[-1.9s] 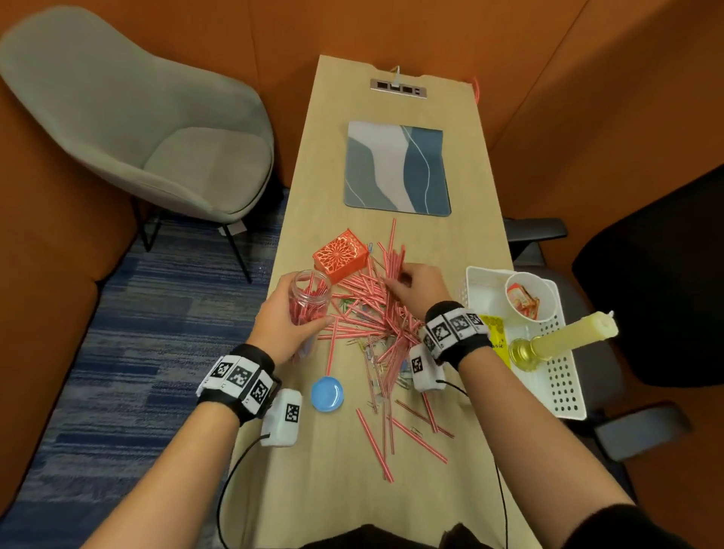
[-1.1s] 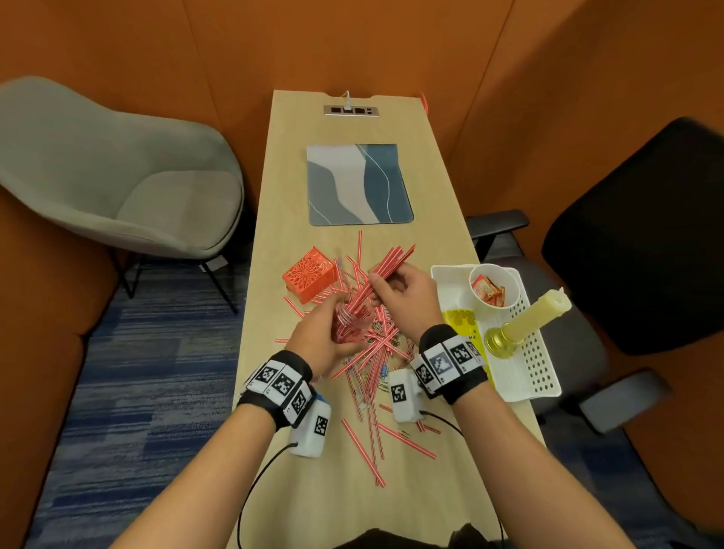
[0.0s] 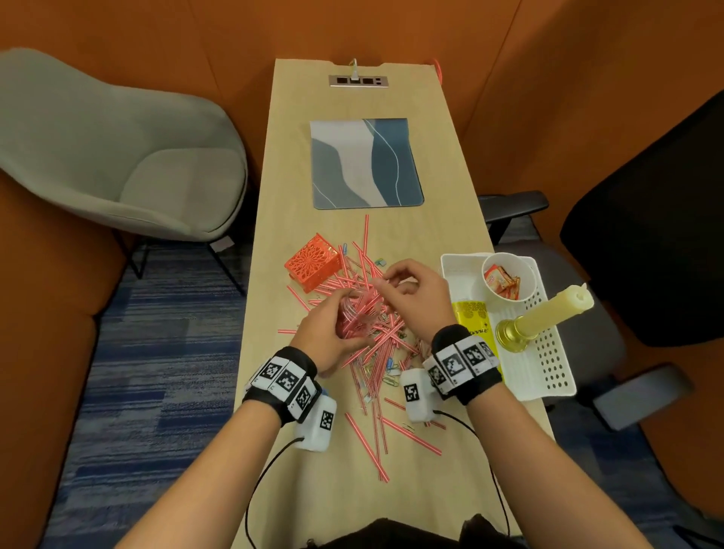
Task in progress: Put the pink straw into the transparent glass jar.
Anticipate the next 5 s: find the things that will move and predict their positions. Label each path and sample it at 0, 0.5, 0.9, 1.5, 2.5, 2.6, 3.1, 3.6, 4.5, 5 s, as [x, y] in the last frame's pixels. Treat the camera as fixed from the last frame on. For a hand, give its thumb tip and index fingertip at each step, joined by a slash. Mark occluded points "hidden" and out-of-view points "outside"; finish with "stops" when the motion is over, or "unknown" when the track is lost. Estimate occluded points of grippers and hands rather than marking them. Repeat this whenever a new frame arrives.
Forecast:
transparent glass jar: [355, 315] [311, 288] [283, 282] [297, 286] [360, 312] [364, 312] [369, 316] [360, 313] [335, 313] [329, 300]
bunch of pink straws: hidden hidden hidden [357, 283] [365, 287] [371, 278] [372, 290] [368, 306] hidden hidden
left hand: [379, 342]/[357, 292] [334, 309]/[312, 267] [307, 300]/[283, 265] [320, 305]/[297, 266] [385, 337]/[366, 288] [386, 339]/[365, 288] [386, 343]/[368, 297] [379, 340]/[363, 293] [356, 338]/[338, 292] [350, 323]/[328, 276]
right hand: [375, 282]/[385, 280] [365, 271]/[367, 261] [351, 307]/[355, 281] [366, 287]/[365, 289] [369, 290]/[370, 297] [371, 289]/[378, 307] [385, 300]/[383, 301] [383, 299]/[377, 291] [381, 351]/[378, 348] [387, 320]/[385, 316]

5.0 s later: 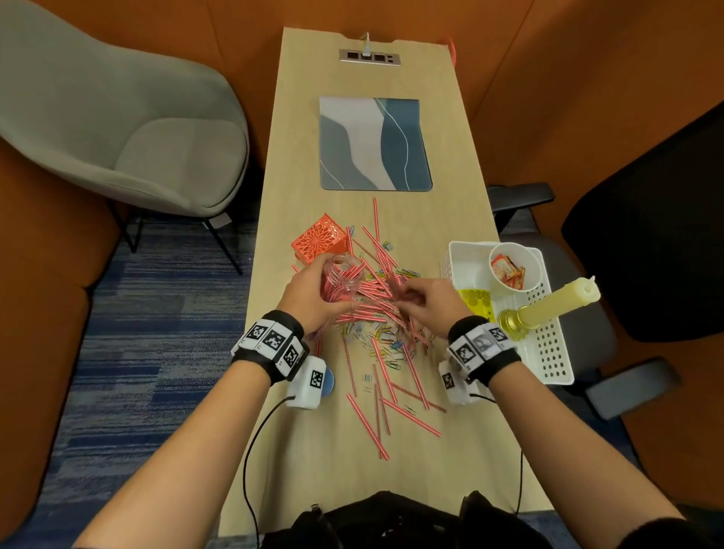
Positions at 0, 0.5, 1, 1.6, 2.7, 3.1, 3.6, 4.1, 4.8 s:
transparent glass jar: [339, 281] [358, 292] [365, 296] [368, 293] [371, 291] [370, 287] [344, 273] [320, 275] [322, 279]
bunch of pink straws: [398, 297] [425, 262] [432, 245] [421, 240] [388, 279] [380, 281] hidden hidden hidden
left hand: [360, 305]/[339, 257] [375, 321]/[363, 273] [382, 325]/[369, 275] [391, 322]/[372, 267] [391, 318]/[376, 282] [389, 314]/[374, 268] [365, 296]/[345, 253] [345, 294]/[323, 259] [341, 301]/[323, 261]
right hand: [396, 304]/[394, 300] [421, 273]/[424, 272] [429, 248]/[428, 204] [423, 236]/[429, 230] [403, 259]/[407, 258] [402, 259]/[401, 253] [379, 294]/[399, 272] [367, 297]/[364, 273] [375, 287]/[385, 292]

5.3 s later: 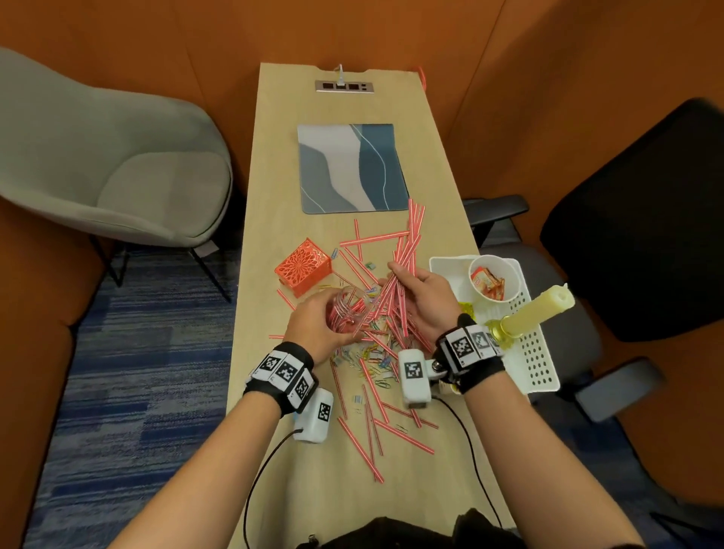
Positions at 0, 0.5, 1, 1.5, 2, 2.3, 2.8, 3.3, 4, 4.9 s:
transparent glass jar: [345, 312] [348, 325] [359, 321] [357, 311] [360, 310] [358, 312] [358, 309] [347, 297] [331, 297] [349, 324]
bunch of pink straws: [403, 269] [411, 260] [439, 216] [391, 278] [384, 300] [372, 306] [365, 305] hidden hidden hidden
bunch of pink straws: hidden hidden hidden hidden hidden hidden hidden [407, 318] [396, 316] [415, 335]
left hand: [364, 337]/[347, 294] [365, 352]/[346, 307] [382, 350]/[364, 308] [382, 336]/[362, 292] [384, 338]/[364, 291] [384, 338]/[365, 293] [380, 338]/[362, 294] [367, 320]/[348, 279] [351, 320]/[329, 277] [371, 351]/[350, 308]
right hand: [392, 268]/[386, 271] [403, 262]/[398, 263] [430, 213]/[426, 249] [381, 266]/[373, 294] [408, 269]/[401, 279] [372, 294]/[373, 293] [376, 292]/[382, 280] [410, 276]/[401, 276] [404, 321]/[403, 320] [413, 327]/[408, 315]

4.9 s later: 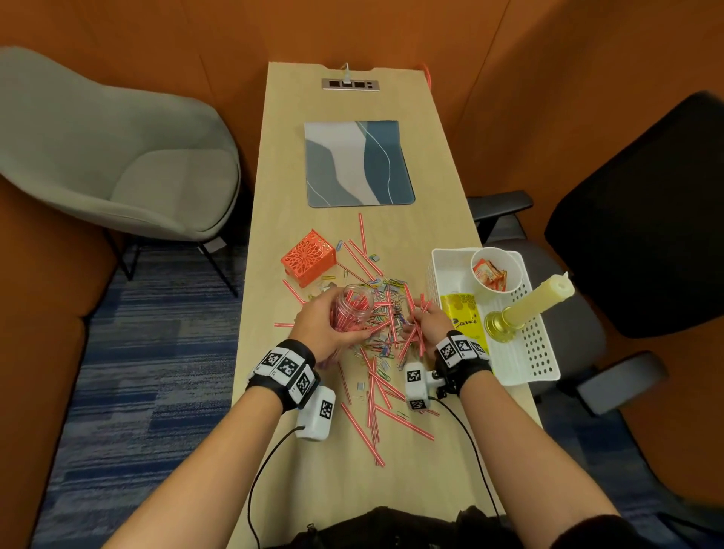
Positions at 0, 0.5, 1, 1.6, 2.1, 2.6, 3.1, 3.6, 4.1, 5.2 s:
transparent glass jar: [352, 310] [358, 322] [357, 330] [374, 333] [360, 322] [356, 330] [348, 334] [355, 319] [346, 319] [336, 336]
bunch of pink straws: [416, 323] [418, 338] [432, 320] [414, 290] [397, 304] [375, 321] [363, 332] [375, 316] [363, 310] hidden
left hand: [373, 336]/[353, 295] [377, 351]/[356, 305] [377, 360]/[354, 311] [399, 367]/[377, 310] [385, 354]/[364, 302] [377, 364]/[357, 308] [362, 367]/[353, 313] [365, 350]/[355, 300] [362, 348]/[345, 299] [365, 360]/[343, 307]
right hand: [415, 316]/[411, 304] [391, 338]/[421, 314] [412, 296]/[408, 316] [421, 253]/[405, 291] [383, 291]/[389, 292] [375, 306]/[383, 301] [378, 312]/[395, 294] [388, 300]/[385, 300] [381, 292]/[372, 289] [349, 325]/[341, 332]

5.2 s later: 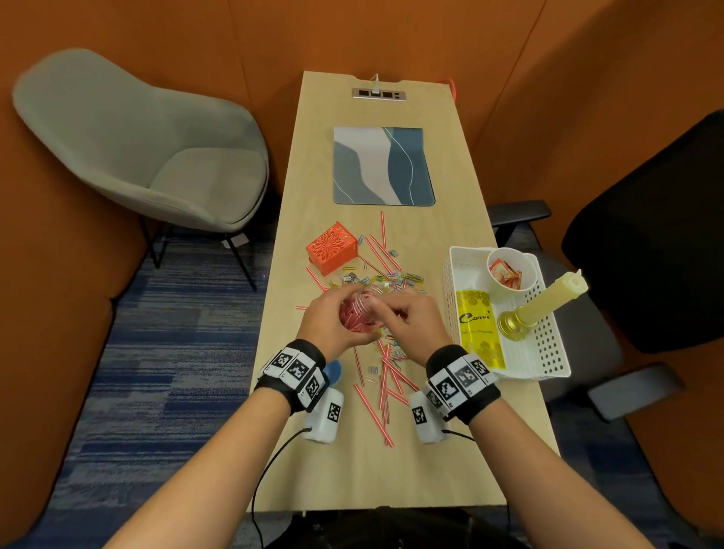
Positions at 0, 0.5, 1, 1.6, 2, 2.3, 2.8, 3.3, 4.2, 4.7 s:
transparent glass jar: [358, 314] [339, 332] [327, 347] [328, 352] [341, 340] [359, 322] [383, 306] [377, 301] [356, 296] [338, 283]
bunch of pink straws: [385, 391] [383, 396] [386, 375] [391, 360] [417, 345] [432, 303] [426, 253] [398, 288] [367, 286] hidden
left hand: [383, 336]/[365, 288] [362, 359]/[343, 312] [351, 374]/[329, 323] [347, 377]/[329, 329] [361, 367]/[345, 318] [379, 350]/[360, 302] [405, 338]/[389, 286] [400, 328]/[385, 281] [376, 323]/[358, 278] [355, 309]/[341, 266]
right hand: [372, 298]/[364, 306] [365, 415]/[409, 372] [394, 388]/[397, 382] [395, 370]/[404, 370] [414, 348]/[406, 353] [427, 310]/[427, 317] [405, 236]/[405, 273] [384, 270]/[386, 289] [384, 265]/[381, 262] [358, 261]/[351, 259]

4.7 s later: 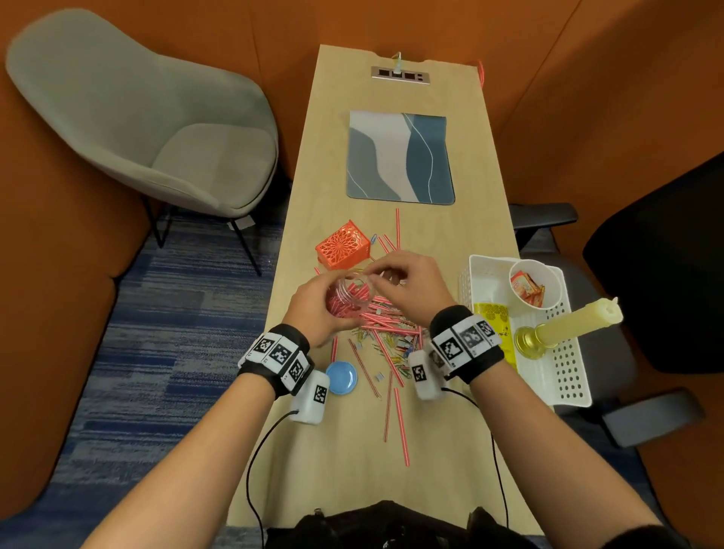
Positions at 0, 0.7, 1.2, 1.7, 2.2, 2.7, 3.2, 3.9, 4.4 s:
transparent glass jar: [350, 295] [313, 273] [316, 273] [319, 277] [341, 289] [385, 307] [376, 310] [387, 296] [365, 252]
bunch of pink straws: [382, 324] [382, 324] [346, 295] [353, 296] [422, 269] [464, 284] [435, 319] [440, 274] [402, 205]
left hand: [367, 326]/[353, 277] [333, 293]/[317, 259] [338, 293]/[320, 259] [343, 295]/[322, 261] [361, 313]/[343, 269] [407, 338]/[392, 286] [388, 343]/[382, 289] [392, 327]/[385, 276] [381, 279]/[366, 233]
right hand: [374, 277]/[366, 274] [362, 321]/[368, 309] [374, 315]/[369, 311] [378, 312]/[380, 314] [423, 271]/[423, 267] [426, 277]/[429, 269] [409, 286]/[437, 267] [409, 269]/[429, 253] [407, 202]/[395, 223]

